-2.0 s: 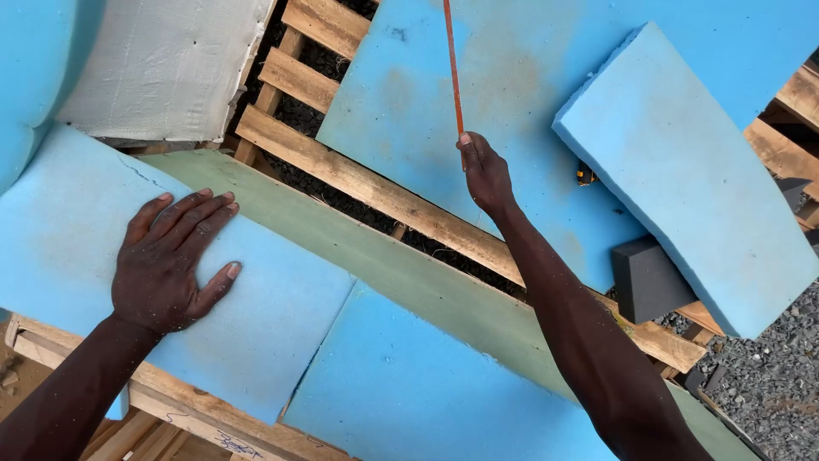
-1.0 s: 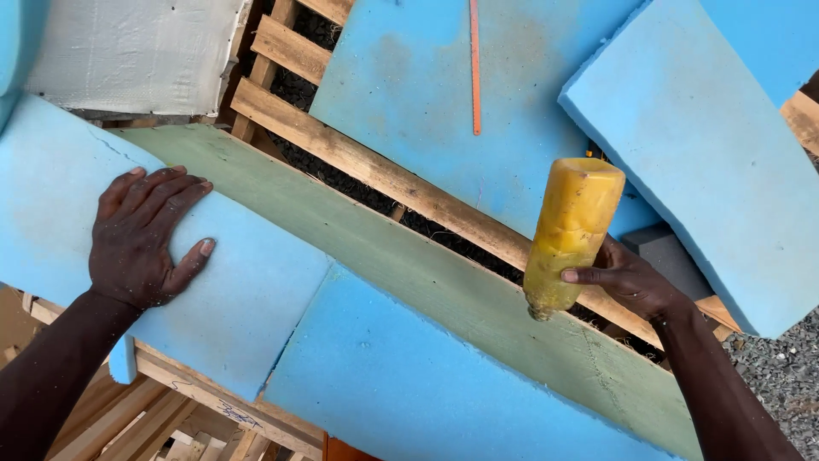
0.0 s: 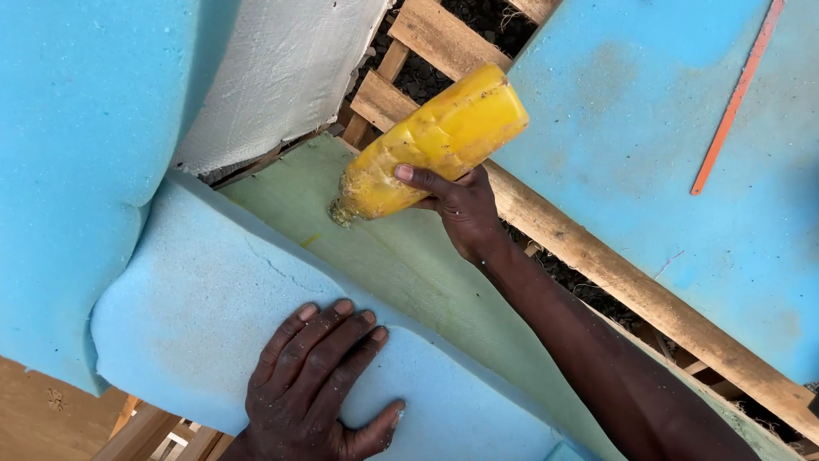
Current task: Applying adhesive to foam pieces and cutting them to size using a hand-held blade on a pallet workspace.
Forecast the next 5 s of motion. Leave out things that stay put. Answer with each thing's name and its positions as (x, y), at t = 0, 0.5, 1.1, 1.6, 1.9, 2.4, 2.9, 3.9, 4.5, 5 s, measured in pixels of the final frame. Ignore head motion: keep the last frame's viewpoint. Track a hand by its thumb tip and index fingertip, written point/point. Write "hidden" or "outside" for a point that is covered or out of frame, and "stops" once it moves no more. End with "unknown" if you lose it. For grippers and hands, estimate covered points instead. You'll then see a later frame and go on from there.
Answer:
yellow glue bottle: (433, 143) (400, 110) (425, 150) (465, 144) (459, 146) (437, 141) (626, 316) (674, 386) (683, 391) (686, 390)
left hand: (403, 406)/(384, 334) (398, 401)/(382, 328) (395, 399)/(383, 330) (393, 402)/(381, 335) (391, 403)/(379, 338) (382, 411)/(374, 349) (384, 407)/(380, 348) (337, 336)/(335, 288) (307, 299)/(310, 260) (326, 321)/(328, 278)
right hand: (403, 173)/(407, 146) (370, 130)/(378, 107) (400, 192)/(400, 153) (437, 173)/(450, 149) (429, 170)/(447, 144) (422, 171)/(456, 129) (612, 341)/(607, 300) (670, 419)/(671, 352) (685, 420)/(676, 352) (686, 419)/(678, 353)

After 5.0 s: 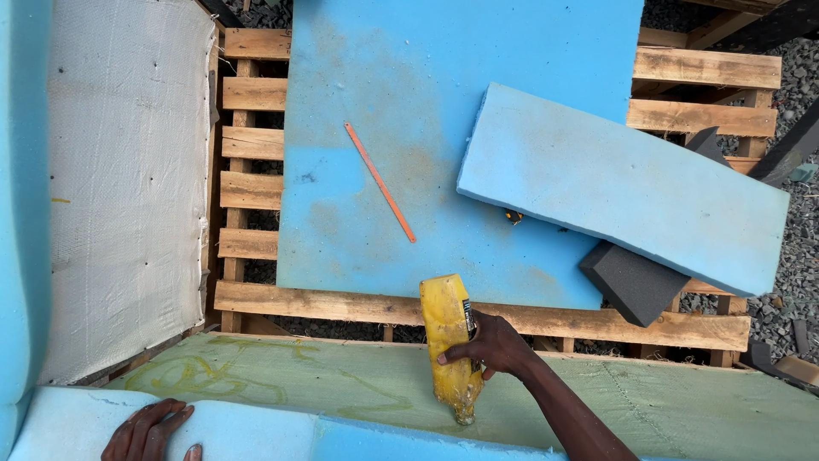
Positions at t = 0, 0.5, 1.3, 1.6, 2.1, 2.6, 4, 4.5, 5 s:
yellow glue bottle: (452, 346) (452, 345) (452, 346) (453, 346) (453, 347) (453, 347) (449, 338) (315, 312) (391, 308)
left hand: (193, 438)/(189, 406) (194, 438)/(188, 406) (195, 439)/(187, 405) (195, 439)/(187, 406) (195, 438)/(187, 406) (196, 438)/(187, 407) outside/(244, 457) outside/(337, 453) outside/(336, 454)
right hand: (442, 360)/(449, 327) (442, 360)/(450, 329) (442, 360)/(451, 326) (442, 361)/(451, 327) (441, 361)/(451, 330) (442, 361)/(452, 327) (444, 380)/(443, 335) (298, 345)/(300, 320) (375, 328)/(384, 314)

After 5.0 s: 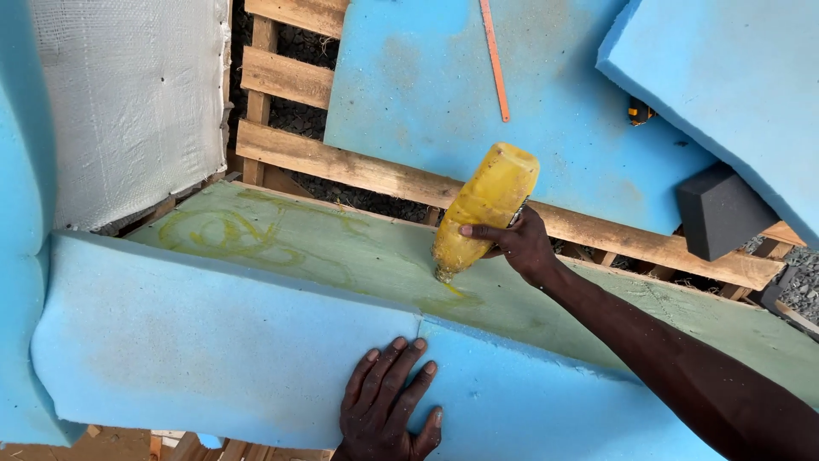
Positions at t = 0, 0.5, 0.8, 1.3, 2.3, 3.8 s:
yellow glue bottle: (485, 210) (547, 222) (443, 184) (524, 213) (520, 215) (417, 171)
left hand: (437, 409)/(433, 367) (439, 414)/(438, 371) (438, 410)/(436, 368) (441, 408)/(436, 370) (327, 66)/(334, 113) (246, 336)/(215, 303)
right hand: (465, 231)/(469, 213) (533, 245)/(547, 218) (426, 205)/(440, 181) (507, 230)/(524, 208) (492, 244)/(512, 220) (400, 201)/(416, 169)

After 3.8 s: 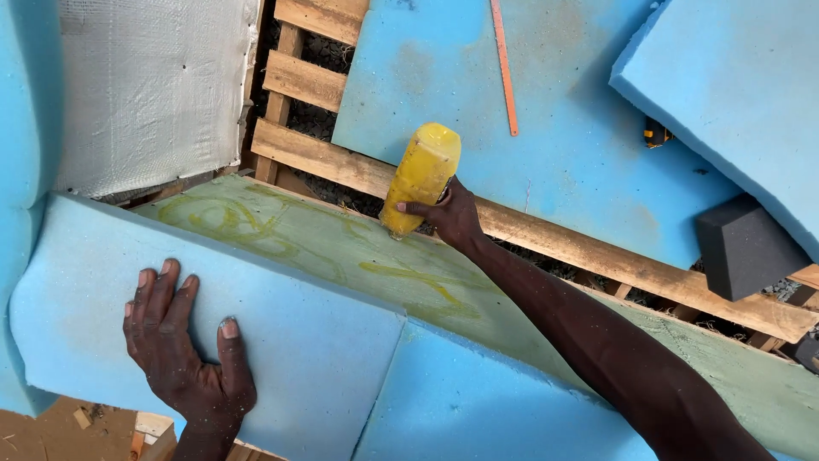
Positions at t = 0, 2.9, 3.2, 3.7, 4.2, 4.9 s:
yellow glue bottle: (421, 179) outside (687, 301) outside outside outside
left hand: (223, 321)/(196, 284) outside/(444, 428) (621, 460)/(556, 429) outside/(608, 438) (488, 426)/(472, 424) (640, 460)/(592, 431)
right hand: (401, 207)/(421, 178) (813, 389)/(796, 347) (689, 345)/(654, 293) outside outside outside/(806, 318)

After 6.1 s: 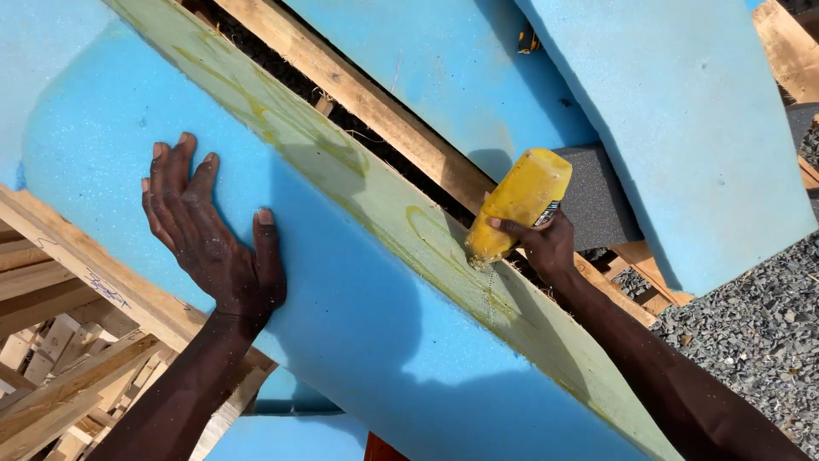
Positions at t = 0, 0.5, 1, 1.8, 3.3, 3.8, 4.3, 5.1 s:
yellow glue bottle: (518, 206) (460, 156) (487, 160) (430, 129) (563, 273) (649, 327) (767, 417) (759, 419)
left hand: (257, 212)/(220, 158) (244, 210)/(195, 164) (264, 202)/(197, 166) (292, 186)/(220, 149) (234, 213)/(232, 229) unknown
right hand: (494, 223)/(511, 203) (432, 173)/(456, 154) (451, 176)/(482, 162) (406, 141)/(414, 120) (554, 283)/(555, 271) (623, 342)/(632, 317) (736, 425)/(733, 410) (757, 446)/(735, 404)

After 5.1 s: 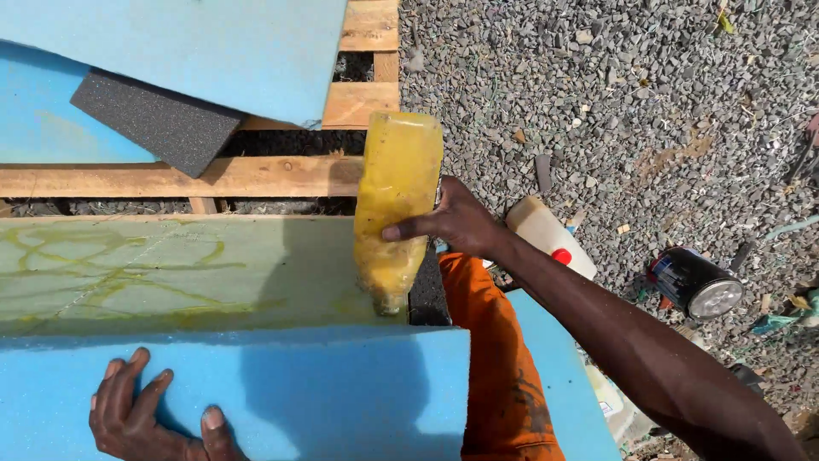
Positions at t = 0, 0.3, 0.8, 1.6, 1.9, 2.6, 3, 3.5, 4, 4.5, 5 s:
yellow glue bottle: (398, 207) (442, 188) (457, 190) (405, 153) (354, 158) (346, 166) (432, 151) (422, 204) (306, 178) (304, 177) (255, 167)
left hand: (210, 405)/(169, 378) (222, 406)/(184, 376) (217, 409)/(182, 377) (210, 412)/(180, 378) (211, 412)/(181, 376) (214, 412)/(184, 373) (209, 414)/(181, 376) (210, 414)/(182, 375) (201, 413)/(174, 375) (185, 416)/(186, 374) (189, 414)/(193, 375)
right hand: (390, 240)/(383, 207) (430, 219)/(459, 206) (436, 217)/(453, 202) (388, 175)/(419, 176) (343, 172)/(382, 175) (330, 190)/(367, 176) (417, 170)/(443, 166) (401, 223)/(469, 195) (292, 203)/(339, 203) (291, 201)/(320, 208) (236, 192)/(264, 167)

